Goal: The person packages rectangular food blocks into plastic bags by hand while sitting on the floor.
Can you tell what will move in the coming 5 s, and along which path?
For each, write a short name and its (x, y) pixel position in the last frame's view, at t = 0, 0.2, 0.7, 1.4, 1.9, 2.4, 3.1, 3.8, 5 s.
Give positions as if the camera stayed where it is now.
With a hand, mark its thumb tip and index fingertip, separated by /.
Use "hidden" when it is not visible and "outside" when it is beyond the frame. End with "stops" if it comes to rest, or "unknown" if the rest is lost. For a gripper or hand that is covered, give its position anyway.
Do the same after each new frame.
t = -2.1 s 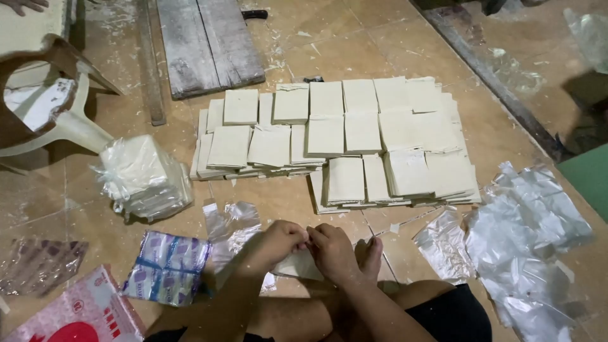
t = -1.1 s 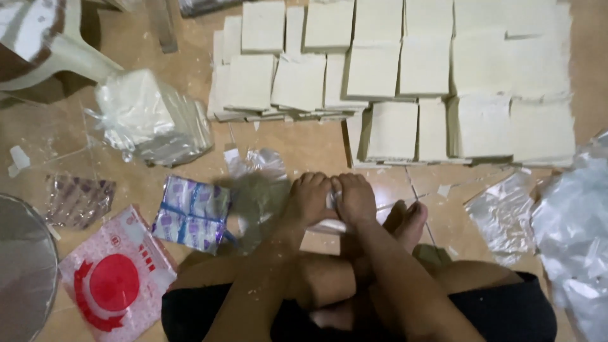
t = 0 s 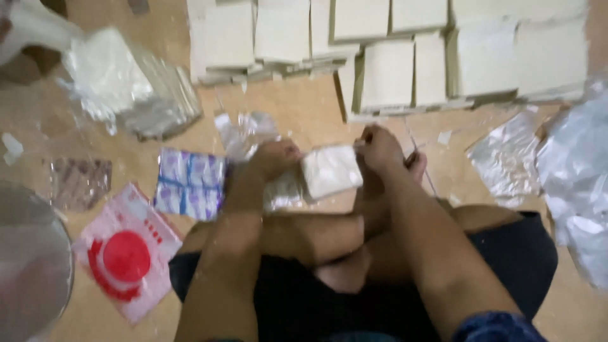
bagged block of pale dough sheets: (332, 171) (331, 171) (327, 174) (323, 171) (330, 157) (322, 150) (168, 170) (178, 150) (178, 150)
clear plastic bag: (249, 138) (249, 138) (249, 138) (249, 138) (249, 138) (249, 138) (249, 138) (268, 141) (314, 183)
left hand: (299, 154)/(295, 152) (302, 150)/(300, 150) (332, 150)/(327, 151) (323, 137)/(322, 141) (327, 175)/(320, 140) (322, 159)/(309, 129) (149, 181)/(144, 183) (207, 176)/(192, 160) (246, 150)/(257, 140)
right hand: (359, 149)/(363, 141) (356, 148)/(364, 143) (333, 150)/(322, 125) (329, 149)/(325, 138) (337, 173)/(353, 155) (326, 150)/(334, 127) (212, 193)/(204, 180) (285, 161)/(288, 156) (388, 168)/(384, 157)

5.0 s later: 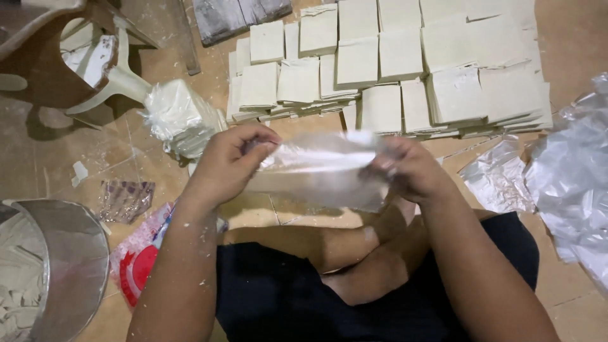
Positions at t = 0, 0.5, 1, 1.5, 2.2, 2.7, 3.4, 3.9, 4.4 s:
clear plastic bag: (318, 171) (299, 170) (343, 168) (353, 176) (355, 176) (325, 159) (356, 196) stops
left hand: (270, 145)/(278, 138) (254, 145)/(260, 136) (355, 192)/(348, 160) (326, 165)/(328, 167) (353, 182)/(356, 175) (269, 139)/(276, 136) (306, 166)/(309, 158) (389, 99)/(360, 112) (391, 102)/(362, 108)
right hand: (376, 164)/(373, 157) (357, 168)/(357, 166) (333, 168)/(341, 166) (342, 171)/(352, 167) (346, 165)/(359, 163) (382, 163)/(389, 157) (373, 212)/(371, 203) (351, 223)/(357, 224) (349, 213)/(360, 215)

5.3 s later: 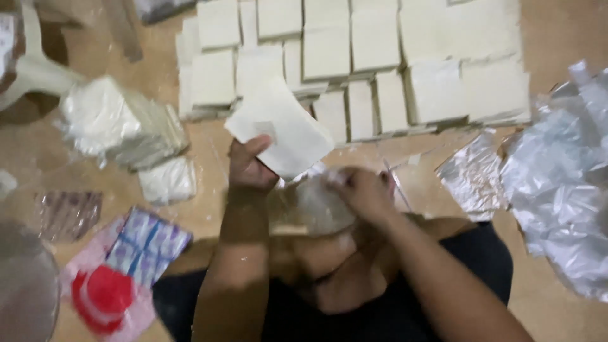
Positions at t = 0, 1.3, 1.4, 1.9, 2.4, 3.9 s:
stack of pale square dough sheets: (280, 128) (269, 177) (284, 171) (271, 223) (269, 231) (290, 206)
clear plastic bag: (321, 202) (276, 192) (285, 192) (282, 201) (284, 209) (304, 196)
left hand: (267, 137)/(258, 107) (264, 173)/(273, 165) (313, 206)/(285, 153) (265, 194)/(257, 172) (270, 187)/(279, 185) (299, 206)/(299, 184)
right hand: (331, 181)/(338, 181) (283, 277)/(288, 298) (294, 262)/(299, 276) (313, 195)/(308, 205) (295, 218)/(309, 227) (342, 155)/(343, 145)

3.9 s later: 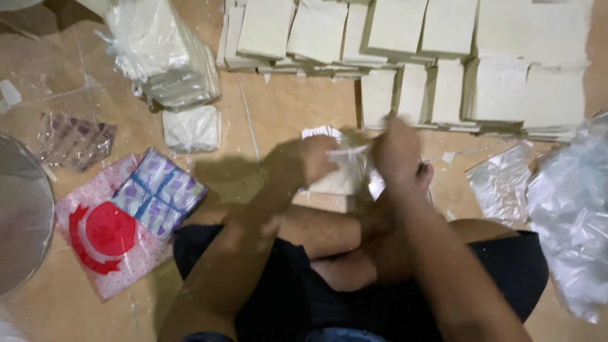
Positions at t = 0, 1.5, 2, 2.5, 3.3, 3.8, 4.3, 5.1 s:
stack of pale square dough sheets: (337, 174) (334, 171) (336, 170) (337, 172) (327, 173) (339, 165) (327, 161) (173, 129)
clear plastic bag: (339, 169) (334, 169) (336, 166) (337, 168) (328, 170) (339, 165) (327, 161) (173, 129)
left hand: (338, 177)/(339, 156) (341, 166)/(337, 147) (307, 151)/(306, 149) (344, 152)/(339, 152) (339, 145)/(335, 147) (336, 178)/(338, 147) (334, 169)/(332, 141) (194, 136)/(194, 146)
right hand: (384, 137)/(388, 126) (339, 148)/(342, 154) (365, 155)/(373, 150) (344, 152)/(337, 127) (345, 152)/(343, 149) (344, 172)/(359, 164) (338, 158)/(346, 136) (344, 169)/(351, 166)

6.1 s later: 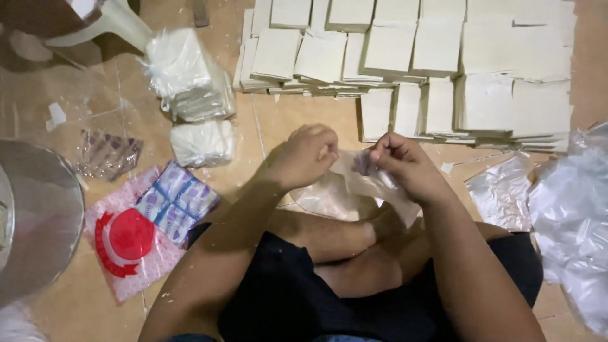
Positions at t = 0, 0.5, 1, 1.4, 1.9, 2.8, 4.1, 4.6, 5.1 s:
stack of pale square dough sheets: (376, 114) (376, 114) (376, 114) (376, 114) (376, 114) (376, 114) (322, 133) (387, 212) (352, 194)
clear plastic bag: (366, 181) (325, 98) (343, 122) (350, 159) (392, 156) (353, 189) (361, 196) (398, 203) (361, 170)
left hand: (332, 161)/(330, 158) (277, 114)/(279, 120) (333, 151)/(328, 160) (310, 155)/(290, 145) (385, 180)/(382, 148) (354, 128)/(355, 122) (305, 136)/(302, 115) (382, 234)/(394, 196) (358, 182)/(349, 177)
right hand: (359, 157)/(365, 159) (401, 132)/(412, 154) (420, 138)/(374, 130) (395, 145)/(391, 166) (363, 148)/(369, 157) (386, 189)/(372, 182) (378, 179)/(382, 174) (414, 167)/(420, 184) (366, 196)/(373, 198)

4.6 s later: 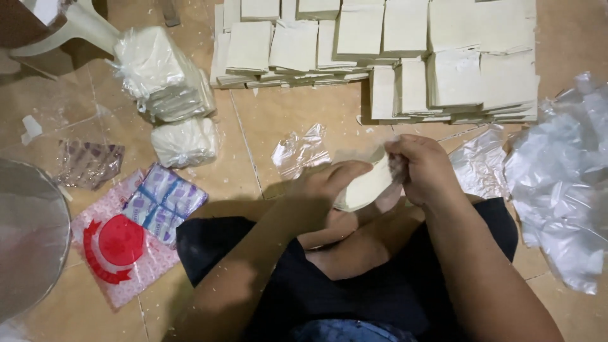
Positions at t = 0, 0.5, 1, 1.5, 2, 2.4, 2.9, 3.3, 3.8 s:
stack of pale square dough sheets: (366, 186) (335, 175) (306, 128) (327, 140) (322, 159) (310, 180) (329, 188) (321, 188) (330, 171)
clear plastic bag: (378, 179) (340, 149) (303, 148) (324, 145) (322, 156) (311, 173) (330, 180) (320, 186) (331, 165)
left hand: (363, 207)/(371, 169) (339, 162)/(331, 159) (294, 121)/(295, 119) (308, 136)/(308, 126) (297, 158)/(306, 130) (314, 147)/(330, 134) (326, 163)/(330, 160) (331, 149)/(330, 158) (327, 157)/(326, 148)
right hand: (390, 142)/(397, 158) (345, 173)/(352, 174) (321, 216)/(322, 226) (329, 160)/(329, 169) (353, 136)/(358, 147) (325, 149)/(323, 156) (332, 161)/(326, 144) (332, 161)/(332, 146) (350, 141)/(352, 132)

